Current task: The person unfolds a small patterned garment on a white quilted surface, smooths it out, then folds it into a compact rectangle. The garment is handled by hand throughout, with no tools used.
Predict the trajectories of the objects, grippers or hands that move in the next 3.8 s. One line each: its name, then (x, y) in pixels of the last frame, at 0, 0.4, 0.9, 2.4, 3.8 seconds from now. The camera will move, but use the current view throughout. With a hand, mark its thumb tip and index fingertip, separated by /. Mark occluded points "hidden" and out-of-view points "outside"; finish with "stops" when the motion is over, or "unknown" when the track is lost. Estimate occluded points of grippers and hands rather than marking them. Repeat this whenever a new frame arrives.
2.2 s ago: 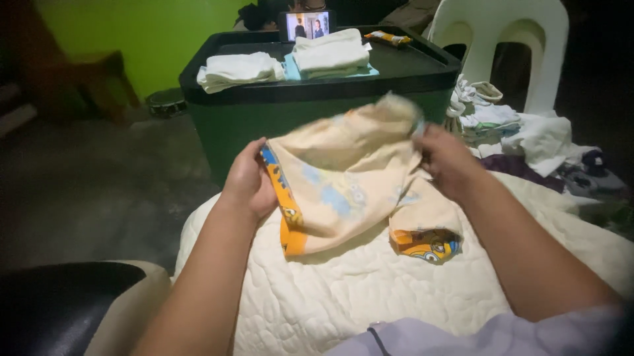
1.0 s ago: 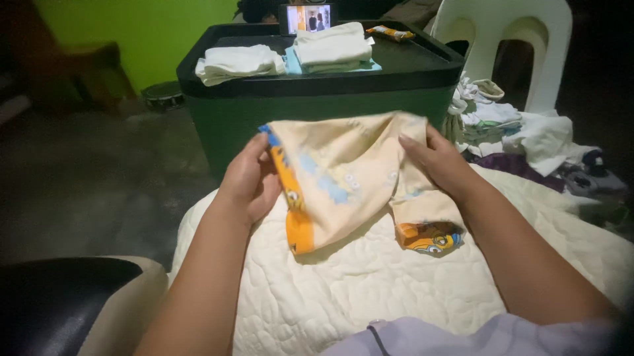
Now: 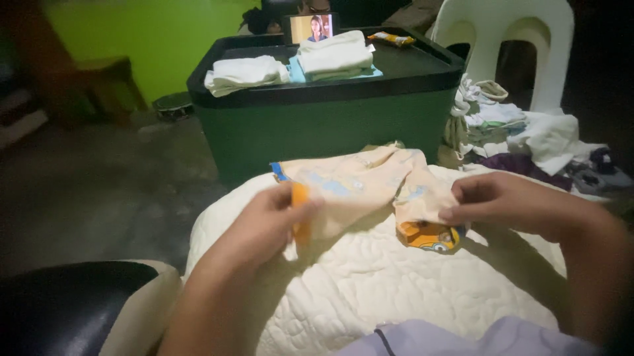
peach cartoon-print baby shirt: (367, 190) (371, 155) (382, 154) (382, 213) (381, 219)
left hand: (319, 203)/(323, 201) (279, 137)/(281, 123) (291, 142)/(276, 117) (306, 211)/(290, 229) (288, 170)/(282, 167)
right hand: (441, 218)/(469, 219) (475, 140)/(480, 128) (487, 137)/(479, 121) (445, 192)/(463, 192) (399, 143)/(404, 149)

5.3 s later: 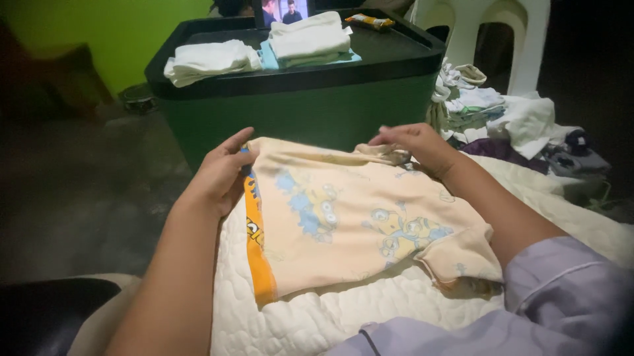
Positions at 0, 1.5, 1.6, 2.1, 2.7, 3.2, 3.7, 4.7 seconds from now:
peach cartoon-print baby shirt: (362, 218) (357, 217) (357, 217) (358, 211) (358, 207) (359, 204) (357, 207) (357, 209)
left hand: (258, 153)/(249, 131) (258, 140)/(259, 140) (258, 140)/(260, 140) (258, 144)/(259, 141) (253, 137)/(258, 125) (248, 125)/(254, 113) (254, 129)/(250, 114) (263, 143)/(257, 125)
right hand: (379, 130)/(373, 140) (366, 159)/(366, 153) (365, 161)/(365, 153) (383, 138)/(382, 131) (381, 148)/(381, 110) (409, 117)/(409, 100) (402, 131)/(410, 115) (387, 134)/(390, 124)

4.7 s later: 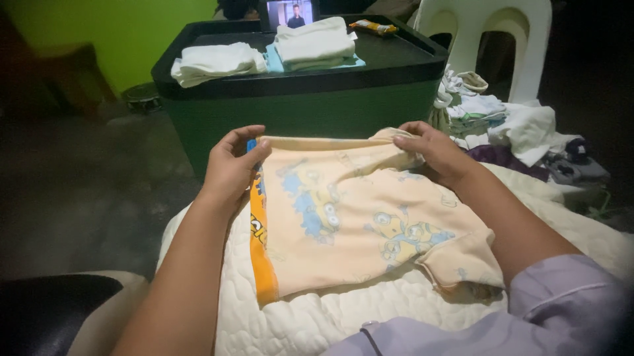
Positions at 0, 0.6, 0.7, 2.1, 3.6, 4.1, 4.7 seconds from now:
peach cartoon-print baby shirt: (362, 213) (364, 216) (368, 218) (373, 223) stops
left hand: (271, 145)/(265, 128) (276, 153)/(266, 138) (279, 161)/(262, 140) (378, 148)/(377, 141) (358, 151)/(363, 139) (355, 146)/(362, 141) (362, 154)/(360, 142)
right hand: (393, 140)/(396, 130) (388, 170)/(377, 146) (390, 169)/(379, 138) (374, 159)/(390, 154) (401, 148)/(407, 148) (386, 157)/(387, 144) (403, 146)/(405, 142)

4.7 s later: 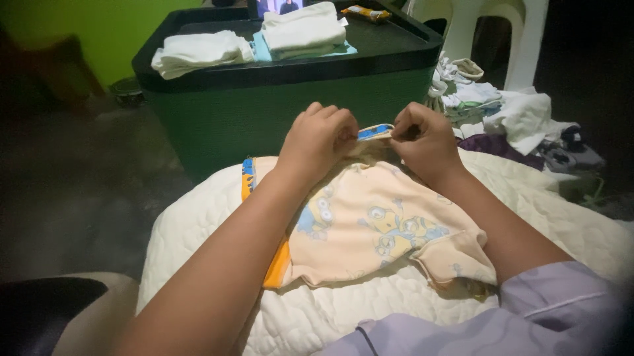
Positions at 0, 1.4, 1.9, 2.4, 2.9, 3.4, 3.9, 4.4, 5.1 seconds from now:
left hand: (352, 145)/(350, 134) (352, 143)/(341, 140) (332, 143)/(341, 124) (343, 152)/(347, 120) (346, 155)/(349, 125) (347, 145)/(351, 128) (351, 152)/(360, 145) (347, 155)/(358, 132) (362, 143)/(362, 138)
right hand: (394, 136)/(396, 132) (385, 135)/(379, 123) (386, 147)/(376, 125) (367, 149)/(372, 140) (366, 153)/(369, 145) (375, 121)/(370, 135) (371, 139)/(370, 134) (387, 123)/(384, 114) (378, 153)/(367, 135)

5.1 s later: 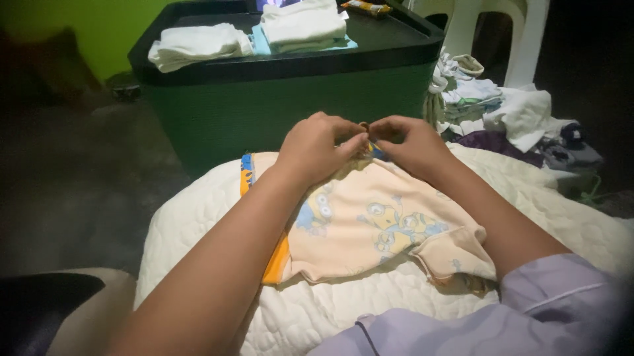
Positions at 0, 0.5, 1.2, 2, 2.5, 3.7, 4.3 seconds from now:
peach cartoon-print baby shirt: (362, 215) (359, 211) (351, 207) (351, 211) (348, 209) (353, 203) (346, 201)
left hand: (363, 138)/(362, 133) (324, 120)/(325, 104) (232, 152)/(226, 156) (263, 248)/(270, 259) (264, 272)/(241, 240) (469, 203)/(437, 204) (450, 209)/(463, 208)
right hand: (378, 148)/(368, 130) (417, 115)/(417, 114) (404, 129)/(409, 126) (441, 220)/(481, 243) (480, 262)/(472, 251) (494, 231)/(489, 239) (483, 243)/(481, 221)

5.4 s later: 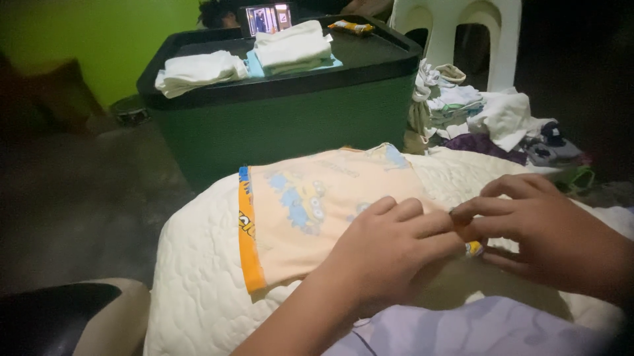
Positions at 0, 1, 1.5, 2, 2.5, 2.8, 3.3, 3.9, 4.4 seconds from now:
left hand: (440, 261)/(458, 245) (445, 229)/(432, 230) (452, 226)/(438, 222) (448, 227)/(437, 220) (418, 206)/(413, 192) (435, 235)/(400, 218) (424, 260)/(428, 248) (423, 242)/(417, 230) (403, 219)/(397, 218)
right hand: (478, 265)/(462, 244) (453, 245)/(452, 232) (484, 209)/(476, 201) (509, 213)/(478, 220) (458, 196)/(465, 189) (453, 181)/(447, 161) (442, 166)/(435, 194) (457, 199)/(443, 190) (461, 218)/(453, 208)

